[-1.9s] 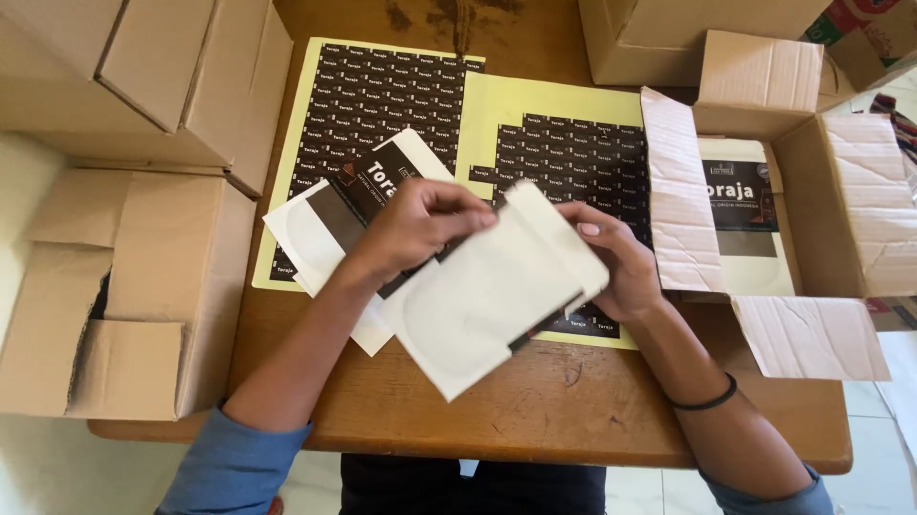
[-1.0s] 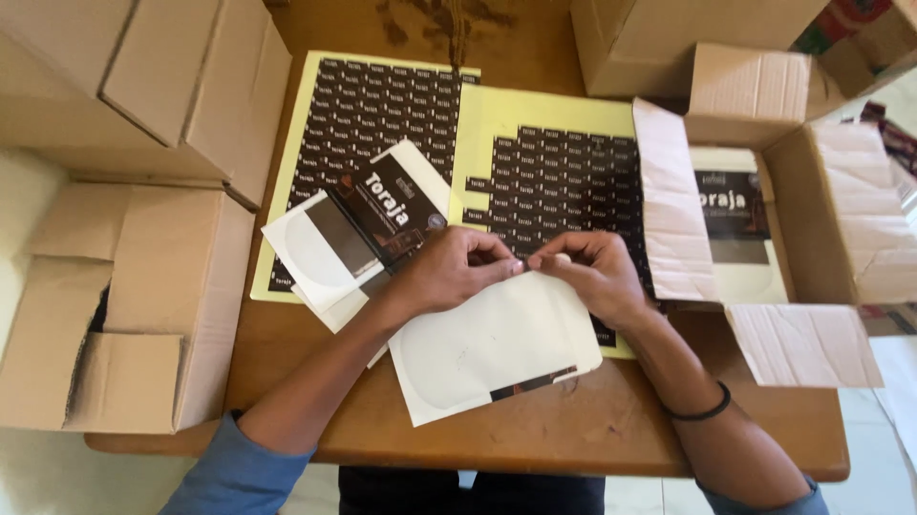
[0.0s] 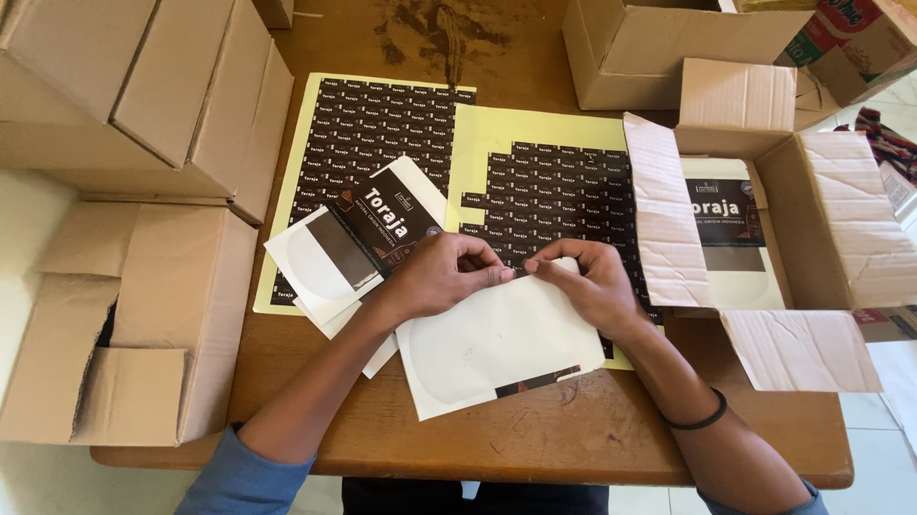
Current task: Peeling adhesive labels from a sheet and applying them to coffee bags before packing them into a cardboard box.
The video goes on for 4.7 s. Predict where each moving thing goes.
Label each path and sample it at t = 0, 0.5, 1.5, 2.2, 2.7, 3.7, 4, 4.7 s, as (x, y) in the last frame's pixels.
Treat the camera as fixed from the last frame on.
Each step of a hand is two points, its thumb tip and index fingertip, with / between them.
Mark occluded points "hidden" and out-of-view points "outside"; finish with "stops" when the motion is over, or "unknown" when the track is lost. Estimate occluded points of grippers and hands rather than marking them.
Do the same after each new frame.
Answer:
white coffee pouch with dark label: (499, 339) (501, 336) (499, 324) (497, 320) (497, 341) (490, 344) (491, 347) (484, 337)
left hand: (507, 275)/(503, 278) (506, 273)/(500, 274) (495, 264)/(489, 271) (484, 260)/(476, 265) (487, 284)/(478, 291) (492, 283)/(474, 292) (498, 285)/(486, 295) (501, 276)/(489, 286)
right hand: (529, 262)/(528, 260) (528, 265)/(531, 260) (534, 255)/(536, 248) (535, 254)/(536, 248) (516, 288)/(514, 282) (518, 285)/(533, 294) (519, 287)/(532, 298) (522, 275)/(528, 290)

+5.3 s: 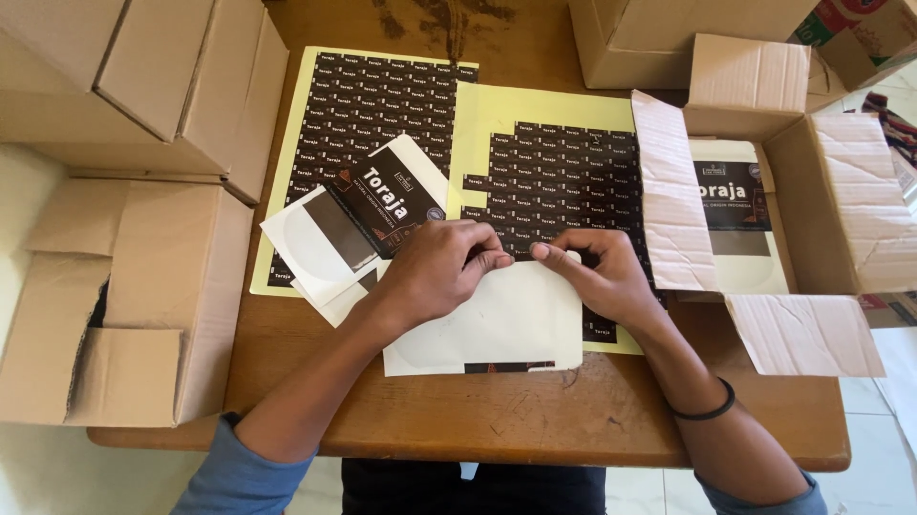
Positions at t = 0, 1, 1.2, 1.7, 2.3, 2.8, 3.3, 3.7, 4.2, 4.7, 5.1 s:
white coffee pouch with dark label: (483, 316) (473, 309) (470, 311) (467, 315) (461, 322) (460, 323) (458, 325) (460, 325) (455, 325) (458, 320) (465, 321)
left hand: (508, 256)/(494, 265) (508, 243)/(499, 260) (505, 246)/(498, 254) (514, 249)/(505, 255) (513, 246)/(507, 256) (513, 247)/(507, 252) (517, 247)/(508, 252) (520, 237)/(513, 246) (511, 229)/(501, 253) (507, 221)/(491, 251) (516, 245)/(507, 258)
right hand: (537, 248)/(538, 271) (534, 248)/(537, 266) (535, 256)/(540, 275) (532, 263)/(542, 282) (532, 270)/(540, 289) (530, 271)/(540, 288) (528, 270)/(537, 286) (526, 269)/(532, 283) (524, 270)/(529, 282) (529, 264)/(532, 277) (530, 256)/(526, 267)

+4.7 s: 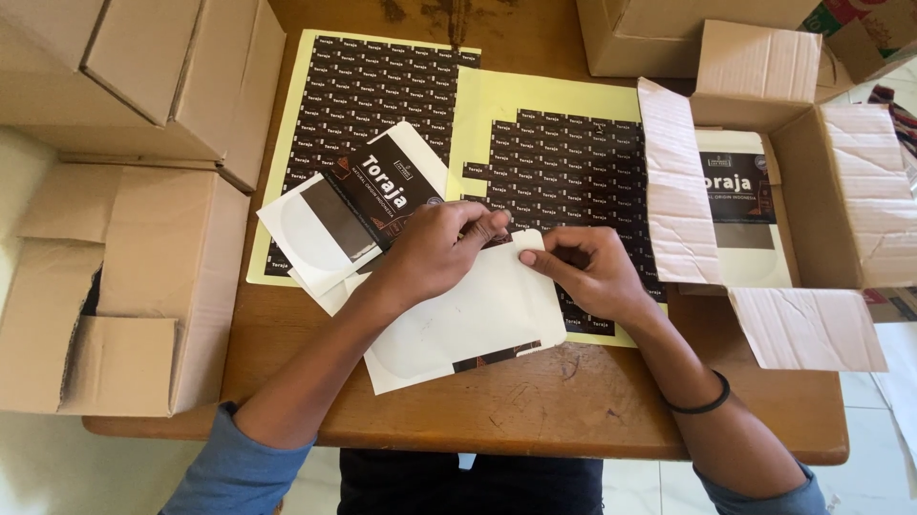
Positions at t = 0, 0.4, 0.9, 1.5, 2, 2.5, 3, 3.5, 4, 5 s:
white coffee pouch with dark label: (457, 310) (464, 311) (473, 313) (485, 315) (485, 318) (485, 312) (490, 311) (495, 312) (497, 310) (500, 299)
left hand: (509, 210)/(492, 240) (517, 235)/(508, 247) (515, 242)/(504, 250) (518, 248)/(510, 249) (512, 248)/(504, 254) (511, 248)/(502, 250) (508, 242)/(500, 248) (504, 241)/(495, 251) (498, 238)/(488, 250) (496, 234)/(481, 240)
right hand: (531, 254)/(533, 268) (531, 246)/(527, 258) (532, 248)/(527, 253) (536, 244)/(531, 242) (534, 256)/(531, 253) (531, 252)/(526, 247) (532, 250)/(528, 246) (531, 252)/(528, 248) (531, 256)/(530, 253) (543, 241)/(537, 244)

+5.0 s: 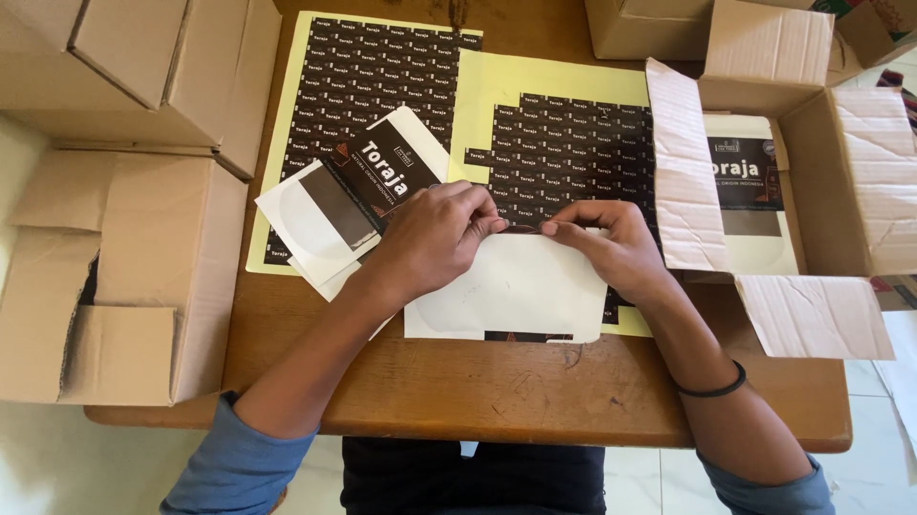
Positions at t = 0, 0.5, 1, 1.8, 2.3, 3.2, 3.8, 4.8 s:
left hand: (500, 221)/(484, 227) (502, 220)/(488, 227) (506, 219)/(495, 225) (501, 209)/(496, 224) (506, 219)/(498, 231) (516, 222)/(509, 230) (513, 228)/(510, 219) (485, 186)/(489, 207)
right hand: (548, 228)/(542, 231) (550, 213)/(548, 228) (561, 205)/(564, 237) (564, 196)/(564, 243) (560, 199)/(562, 250) (561, 202)/(561, 259) (530, 232)/(539, 255) (549, 213)/(552, 222)

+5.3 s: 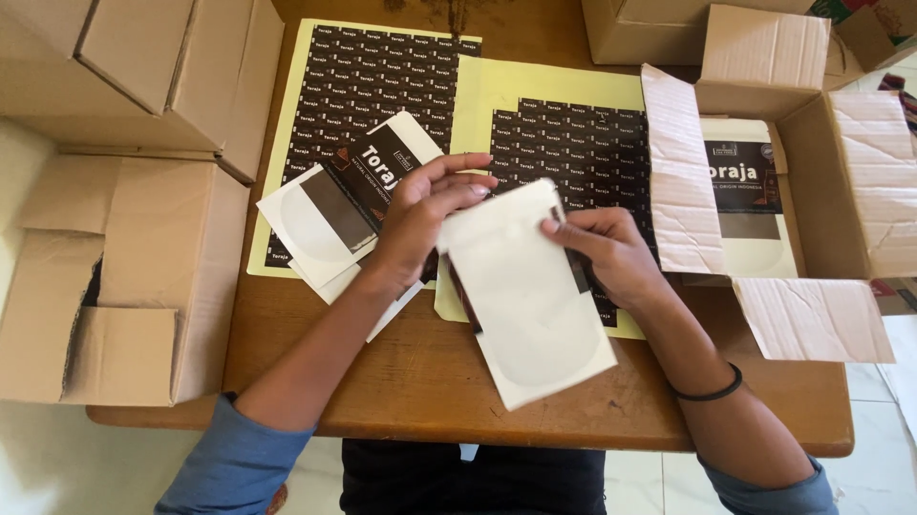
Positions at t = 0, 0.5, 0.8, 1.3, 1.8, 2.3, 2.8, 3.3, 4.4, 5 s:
white coffee pouch with dark label: (526, 293) (524, 300) (525, 318) (519, 302) (515, 296) (503, 289) (501, 286) (506, 294) (521, 310) (505, 292)
left hand: (484, 190)/(487, 156) (492, 230)/(497, 209) (514, 225)/(514, 230) (506, 228)/(497, 235) (494, 214)/(488, 221) (497, 221)/(486, 223) (496, 219)/(485, 218) (500, 217)/(491, 229) (515, 232)/(507, 242) (491, 216)/(483, 225)
right hand: (539, 223)/(548, 257) (532, 234)/(528, 240) (530, 257)/(525, 260) (533, 251)/(527, 258) (532, 256)/(533, 265) (539, 250)/(535, 258) (540, 251)/(536, 259) (543, 253)/(539, 254) (539, 247)/(532, 248) (540, 245)/(536, 246)

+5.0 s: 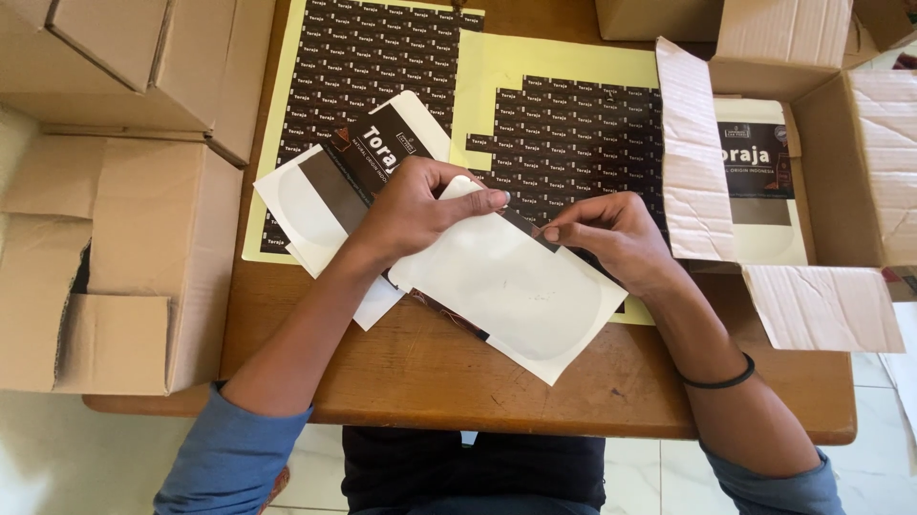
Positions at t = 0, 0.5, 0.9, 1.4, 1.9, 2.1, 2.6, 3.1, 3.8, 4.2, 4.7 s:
white coffee pouch with dark label: (507, 279) (495, 269) (513, 288) (527, 295) (516, 280) (512, 277) (501, 267) (498, 271) (513, 296) (514, 293) (520, 287)
left hand: (494, 200)/(485, 210) (482, 192)/(474, 202) (495, 213)/(487, 221) (517, 216)/(508, 225) (503, 204)/(495, 214) (496, 198)/(487, 209) (488, 192)/(477, 202) (488, 190)/(483, 199) (506, 231)/(504, 237) (500, 226)/(498, 229) (485, 219)/(484, 218)
right hand: (544, 231)/(540, 231) (552, 235)/(550, 234) (547, 230)/(539, 230) (550, 231)/(542, 231) (553, 227)/(546, 227) (551, 229)/(546, 227) (557, 223)/(551, 226) (552, 201)/(543, 214) (528, 233)/(540, 240) (531, 229)/(542, 234) (538, 223)/(549, 230)

